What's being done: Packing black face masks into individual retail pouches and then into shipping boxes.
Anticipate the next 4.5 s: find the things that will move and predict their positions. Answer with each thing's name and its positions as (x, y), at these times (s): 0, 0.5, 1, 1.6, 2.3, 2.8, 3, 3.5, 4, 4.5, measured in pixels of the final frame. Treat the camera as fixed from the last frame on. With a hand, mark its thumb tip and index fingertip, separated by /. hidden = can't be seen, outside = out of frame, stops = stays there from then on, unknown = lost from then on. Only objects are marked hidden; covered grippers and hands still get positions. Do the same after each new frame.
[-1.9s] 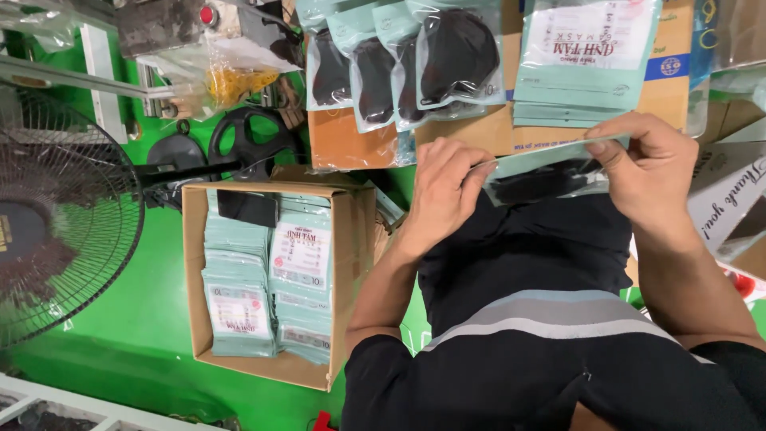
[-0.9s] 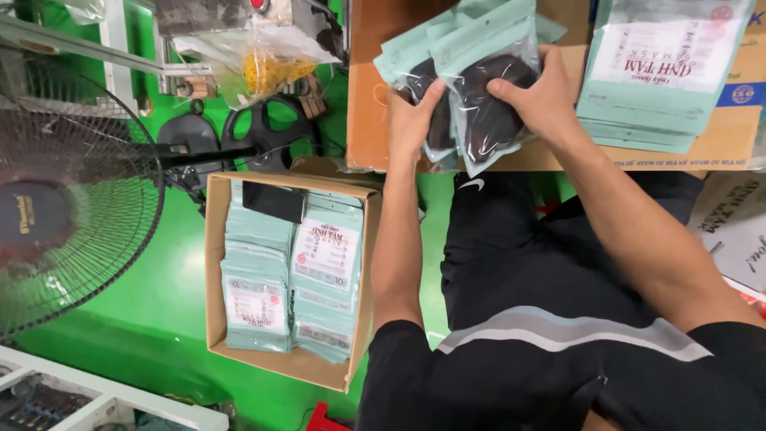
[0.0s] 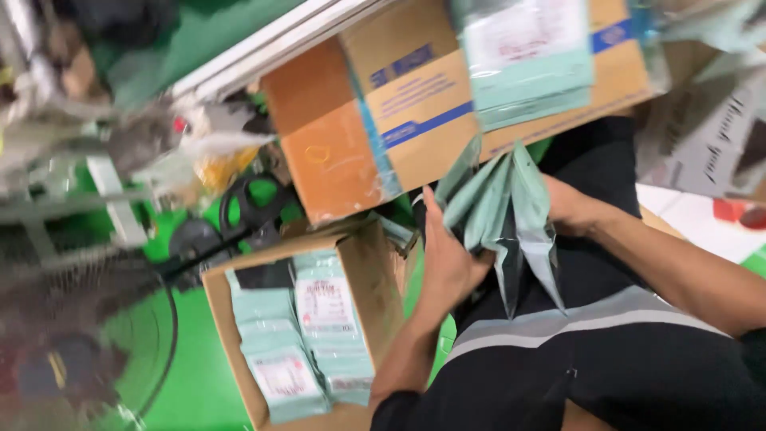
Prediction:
teal pouch filled with black masks: (534, 221) (617, 228) outside outside outside outside outside outside outside (728, 180)
bunch of filled teal mask pouches: (476, 204) (619, 165) outside outside (712, 154) hidden hidden hidden hidden hidden
white printed shipping box: (712, 129) (712, 129) (712, 129) (712, 129) (712, 129) (712, 129) (712, 129) (712, 129) (755, 160) (693, 179)
red tape dispenser: (740, 213) (740, 213) (740, 213) (740, 213) (740, 213) (740, 213) (740, 213) (740, 213) outside outside
left hand: (486, 234)/(425, 183) (591, 215)/(569, 155) outside outside/(741, 146) (671, 175)/(678, 169) outside (759, 156)/outside (736, 167)/(728, 165) (759, 199)/outside (695, 173)/outside
right hand: (513, 209)/(495, 179) (640, 230)/(604, 190) outside outside outside outside outside outside (721, 200)/(733, 194) outside

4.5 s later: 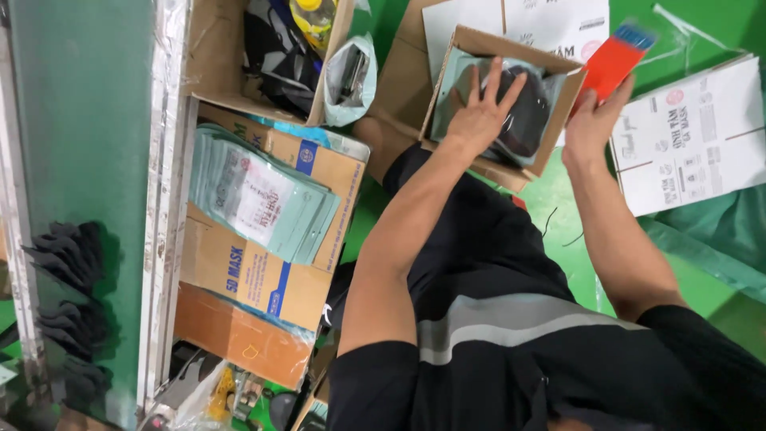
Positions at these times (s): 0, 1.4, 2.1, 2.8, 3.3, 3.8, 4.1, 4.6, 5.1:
white printed shipping box: (503, 108) (522, 96) (534, 107) (516, 104) (503, 119) (503, 119) (521, 116) stops
red tape dispenser: (610, 66) (682, 49) (579, 67) (563, 117) (561, 119) (587, 127) (578, 121) (569, 127) (553, 131)
triangular black fabric piece: hidden hidden hidden hidden hidden hidden hidden (528, 91) (513, 107)
left hand: (491, 115)/(522, 72) (530, 134)/(491, 81) (523, 114)/(487, 68) (495, 98)/(492, 75) unknown
right hand: (585, 91)/(617, 65) (718, 48)/(672, 33) (605, 48)/(587, 51) (581, 131)/(579, 108) (585, 134)/(581, 109) (603, 137)/(595, 122) (606, 141)/(594, 108) (594, 145)/(586, 115) (574, 145)/(578, 118)

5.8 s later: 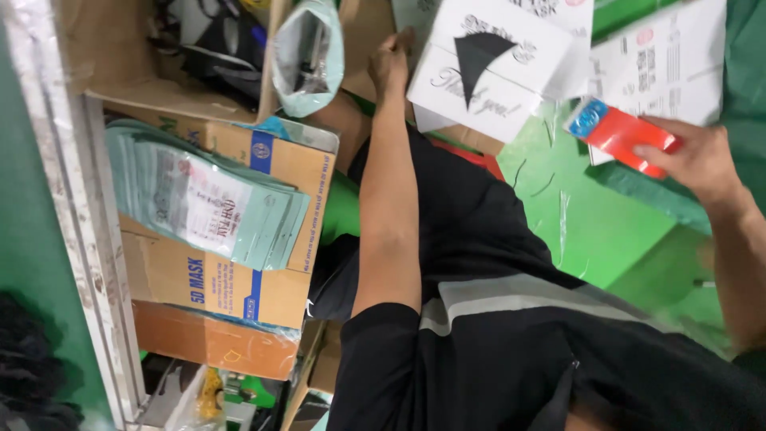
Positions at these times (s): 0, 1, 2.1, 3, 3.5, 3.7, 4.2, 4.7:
red tape dispenser: (622, 136) (593, 112) outside (651, 150) outside outside (630, 9) (647, 5)
white printed shipping box: (563, 24) (563, 24) (563, 24) (511, 62) (560, 47) (572, 14) (531, 28) (539, 26)
left hand: (406, 30)/(407, 36) (519, 132)/(527, 110) (598, 402)/(610, 401) (478, 143)/(479, 117) (546, 150)/(535, 115) (539, 90)/(533, 67) outside (505, 11)/outside
right hand: (637, 149)/(651, 121) (605, 104)/(602, 100) outside (669, 149)/(675, 143) outside outside (587, 38)/outside (588, 54)/outside

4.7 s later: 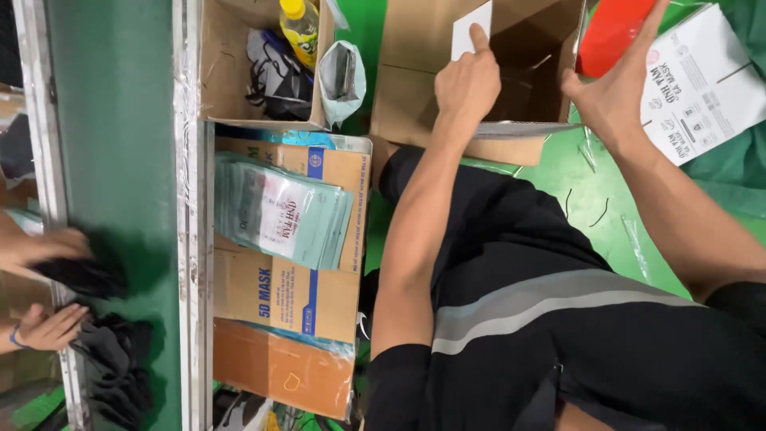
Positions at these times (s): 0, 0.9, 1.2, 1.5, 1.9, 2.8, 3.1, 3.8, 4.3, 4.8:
red tape dispenser: (615, 31) (591, 34) (661, 11) (590, 58) (578, 69) (565, 107) (566, 112) (553, 108) (541, 103) (523, 111)
white printed shipping box: (517, 69) (485, 62) (502, 73) (493, 81) (493, 96) (500, 91) (500, 96) (517, 104) (517, 104) (512, 112)
left hand: (486, 65)/(467, 25) (485, 73)/(458, 37) (499, 87)/(486, 46) (514, 145)/(489, 137) (498, 60)/(469, 28) (474, 81)/(476, 66) (475, 80)/(498, 97) (432, 65)/(435, 72) (459, 83)/(445, 65) (454, 137)/(459, 55)
right hand: (575, 84)/(668, 6) (559, 78)/(633, 28) (704, 0)/(678, 13) (614, 65)/(622, 26) (592, 88)/(605, 46) (598, 127)/(595, 102) (603, 129)/(591, 125) (577, 122)/(582, 120) (562, 106)/(575, 106) (556, 105)/(570, 105)

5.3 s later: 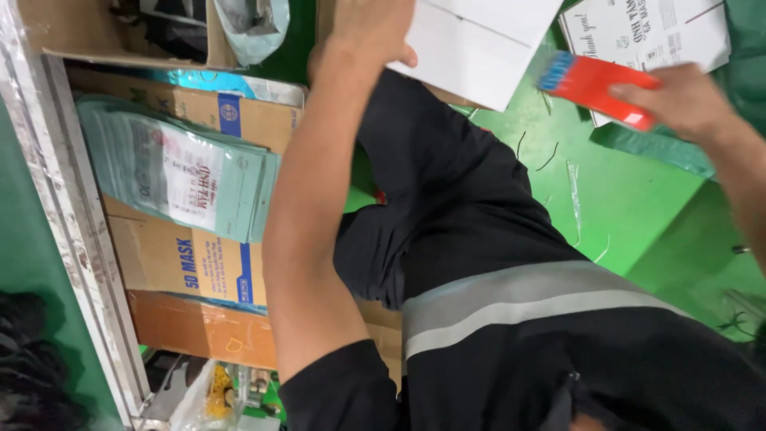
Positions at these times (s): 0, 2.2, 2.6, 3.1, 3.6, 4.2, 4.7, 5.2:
white printed shipping box: (473, 42) (414, 124) stops
stack of black face masks: hidden (30, 327) (132, 419) (254, 371) (268, 370) (253, 364) (297, 340) (282, 390)
teal retail mask pouch: (180, 170) (180, 170) (180, 170) (180, 170) (180, 170) (237, 216) (244, 251) (231, 255)
left hand: (414, 61)/(413, 11) (33, 342)/(26, 339) (164, 418)/outside (303, 369)/(259, 389) (287, 378)/(269, 378) (262, 387)/(234, 370) (288, 355)/(281, 342) (276, 403)/(262, 390)
right hand: (617, 96)/(646, 110) (502, 108)/(504, 92) (288, 350)/(243, 354) (300, 364)/(219, 366) (289, 370)/(235, 377) (258, 332)/(245, 342) (257, 362)/(254, 376) (261, 407)/(229, 377)

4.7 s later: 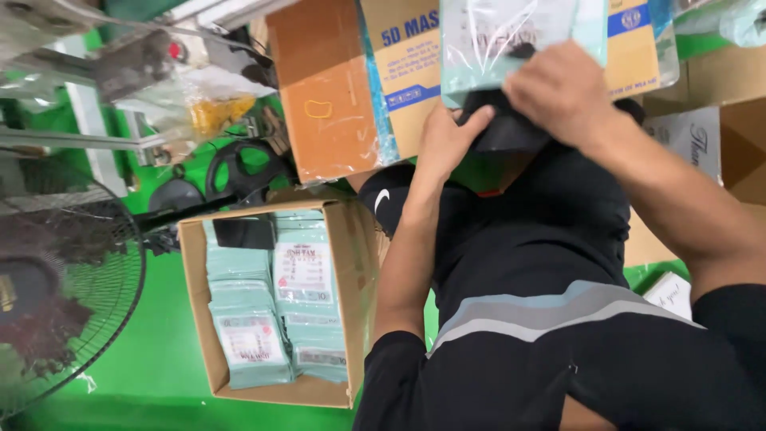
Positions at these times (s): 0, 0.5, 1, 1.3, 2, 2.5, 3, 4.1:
stack of black face masks: (505, 117) (500, 111) (521, 64) (520, 127) hidden hidden hidden (362, 97)
teal retail mask pouch: (509, 42) (520, 28) (524, 44) (518, 113) (532, 169) (519, 213) (546, 205) (362, 89)
left hand: (486, 112)/(477, 102) (473, 112)/(463, 92) (446, 110)/(463, 99) (476, 138)/(472, 127) (506, 200)/(500, 184) (520, 248)/(520, 241) (523, 244)/(527, 237) (335, 113)/(321, 106)
right hand: (514, 77)/(522, 76) (508, 92)/(514, 47) (491, 132)/(489, 112) (535, 150)/(554, 108) (546, 189)/(546, 177) (542, 228)/(536, 224) (561, 227)/(560, 219) (484, 184)/(484, 180)

